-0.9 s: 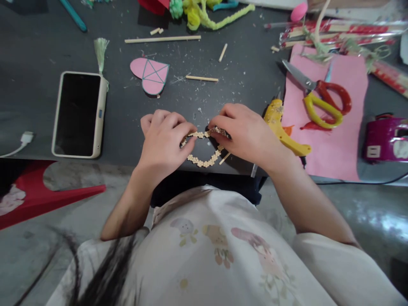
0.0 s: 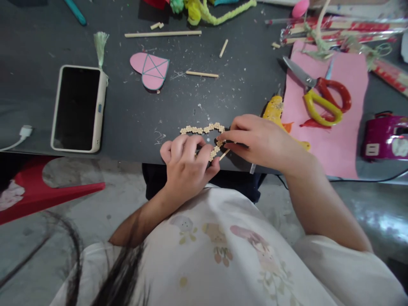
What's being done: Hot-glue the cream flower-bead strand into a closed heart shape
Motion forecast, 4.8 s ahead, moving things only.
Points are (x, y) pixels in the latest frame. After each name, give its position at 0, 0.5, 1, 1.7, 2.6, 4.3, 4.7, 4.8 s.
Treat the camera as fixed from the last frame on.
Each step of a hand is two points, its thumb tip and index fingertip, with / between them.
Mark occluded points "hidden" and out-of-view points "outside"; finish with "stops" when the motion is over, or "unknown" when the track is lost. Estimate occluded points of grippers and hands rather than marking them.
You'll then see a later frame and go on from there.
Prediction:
cream flower-bead strand: (207, 130) (205, 131) (205, 131) (205, 142) (207, 142) (206, 131) stops
yellow hot glue gun: (273, 112) (273, 112) (273, 112) (273, 112) (273, 124) (283, 146) (277, 159) (277, 163)
left hand: (213, 156)/(210, 151) (215, 152)/(210, 153) (216, 153)/(211, 153) (188, 159)/(188, 153) (200, 162)/(204, 161) (215, 152)/(214, 152) (217, 153)/(213, 149) (215, 152)/(213, 145)
right hand: (227, 143)/(221, 143) (225, 141)/(221, 144) (225, 141)/(222, 145) (275, 132)/(271, 137) (274, 140)/(280, 131) (275, 164)/(266, 158) (270, 169)/(276, 168) (273, 174)/(277, 172)

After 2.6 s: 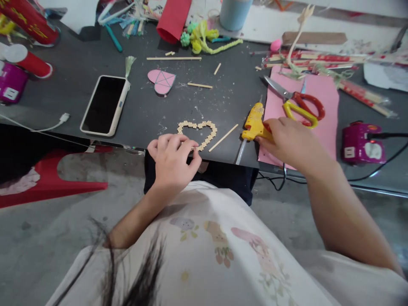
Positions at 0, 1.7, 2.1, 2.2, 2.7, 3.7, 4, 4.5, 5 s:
cream flower-bead strand: (198, 133) (199, 127) (199, 127) (199, 126) (201, 147) (193, 147) (192, 149) stops
yellow hot glue gun: (255, 124) (259, 137) (252, 145) (252, 148) (252, 161) (223, 166) stops
left hand: (192, 149)/(196, 148) (206, 144)/(205, 144) (208, 145)/(205, 142) (206, 143)/(205, 138) (210, 132)/(214, 139) (217, 136)/(213, 134) (216, 134)/(214, 132) (215, 135)/(213, 133) (223, 127)/(212, 133)
right hand: (258, 139)/(264, 132) (256, 155)/(250, 152) (250, 157)/(256, 158) (252, 161)/(255, 160) (251, 174)/(251, 170) (233, 171)/(232, 169) (236, 170)/(232, 169) (230, 171)/(231, 170) (229, 172)/(231, 169)

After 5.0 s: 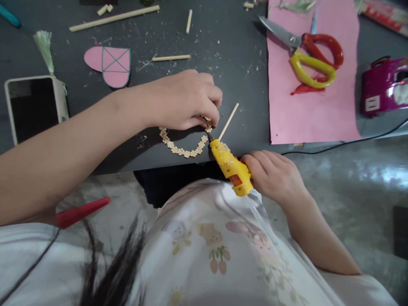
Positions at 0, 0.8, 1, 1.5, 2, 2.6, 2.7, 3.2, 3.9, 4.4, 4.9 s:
cream flower-bead strand: (187, 153) (187, 153) (187, 153) (186, 152) (186, 153) (203, 138) (204, 138) (186, 125) (183, 123) stops
yellow hot glue gun: (231, 168) (251, 170) (256, 167) (261, 163) (273, 146) (269, 116) (269, 110) (254, 98) (252, 75) stops
thin wooden stick: (229, 122) (232, 122) (234, 120) (237, 117) (248, 99) (253, 111) (253, 111) hidden hidden hidden hidden
left hand: (217, 112)/(205, 123) (209, 122)/(200, 124) (210, 123)/(198, 124) (209, 124)/(200, 127) (207, 124)/(207, 128) (186, 124)/(192, 123) (184, 132)/(189, 128) (198, 155)/(196, 149) (203, 146)/(200, 146) stops
right hand: (241, 170)/(241, 163) (258, 165)/(250, 163) (261, 166)/(255, 161) (261, 166)/(259, 158) (276, 152)/(274, 143) (282, 124)/(280, 112) (284, 116)/(279, 105) (255, 116)/(252, 98) (210, 125)/(210, 125) (210, 125)/(210, 126) (213, 120)/(214, 124)

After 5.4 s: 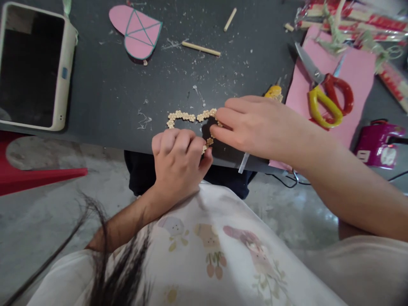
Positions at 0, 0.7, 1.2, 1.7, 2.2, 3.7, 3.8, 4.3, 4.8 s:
right hand: (224, 128)/(223, 135) (222, 126)/(224, 135) (224, 127)/(224, 134) (221, 128)/(220, 133) (221, 126)/(222, 134) (226, 125)/(223, 125) (228, 124)/(222, 124) (217, 132)/(214, 131) (217, 132)/(216, 135)

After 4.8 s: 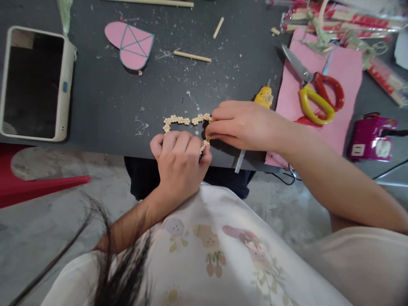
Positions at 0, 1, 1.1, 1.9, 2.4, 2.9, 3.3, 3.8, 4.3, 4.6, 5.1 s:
left hand: (204, 145)/(201, 151) (204, 150)/(200, 146) (201, 154)/(199, 145) (205, 145)/(202, 148) (204, 143)/(201, 149) (204, 143)/(201, 147) (202, 144)/(200, 148) (201, 144)/(200, 149) (205, 148)/(203, 153) (207, 148)/(204, 152) (209, 150)/(207, 152)
right hand: (212, 134)/(212, 137) (231, 123)/(222, 122) (237, 124)/(232, 125) (219, 135)/(214, 135) (219, 133)/(215, 137) (220, 132)/(213, 135) (219, 132)/(216, 136) (220, 134)/(216, 137) (225, 137)/(222, 140) (224, 139)/(224, 141) (227, 139)/(228, 142)

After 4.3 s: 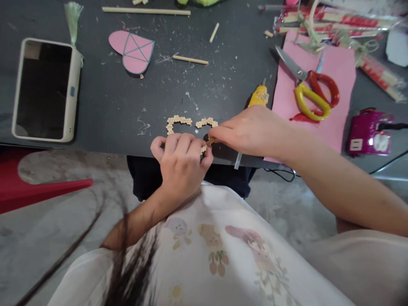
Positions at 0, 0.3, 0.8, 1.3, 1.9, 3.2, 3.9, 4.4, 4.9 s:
yellow hot glue gun: (259, 97) (259, 97) (259, 97) (259, 97) (259, 97) (275, 142) (251, 152) hidden hidden
right hand: (224, 135)/(221, 138) (223, 136)/(223, 139) (226, 137)/(227, 140) (228, 135)/(226, 139) (267, 127)/(268, 118) (275, 168)/(263, 156) (259, 170)/(255, 165) unknown

